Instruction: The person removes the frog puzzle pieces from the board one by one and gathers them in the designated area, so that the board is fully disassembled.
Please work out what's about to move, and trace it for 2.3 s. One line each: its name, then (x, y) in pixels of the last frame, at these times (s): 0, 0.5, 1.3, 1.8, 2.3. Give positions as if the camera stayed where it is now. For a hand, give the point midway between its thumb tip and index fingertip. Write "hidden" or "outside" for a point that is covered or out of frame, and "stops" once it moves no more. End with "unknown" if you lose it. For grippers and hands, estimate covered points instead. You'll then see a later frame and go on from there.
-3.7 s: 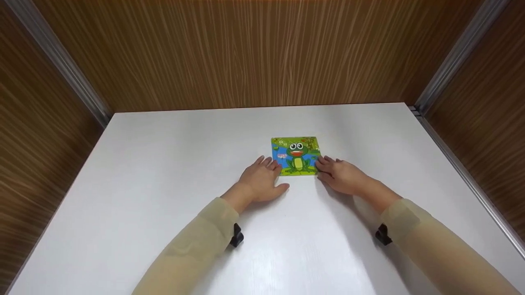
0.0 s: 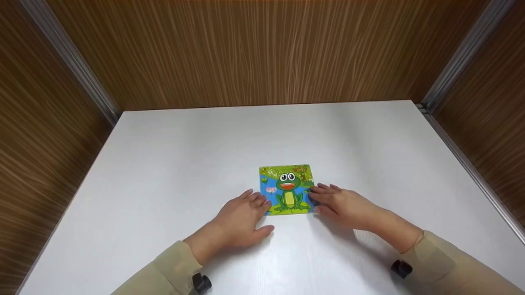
left hand: (275, 212) (277, 206) (304, 164) (310, 168) (310, 171)

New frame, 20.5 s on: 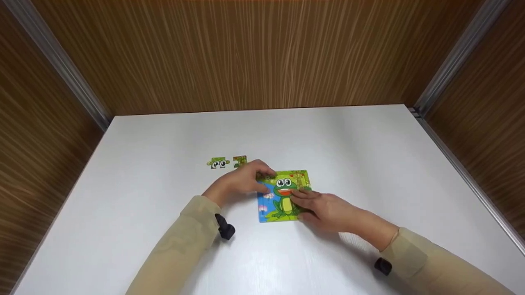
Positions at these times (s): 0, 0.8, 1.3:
right hand: (300, 205) (287, 208) (287, 208)

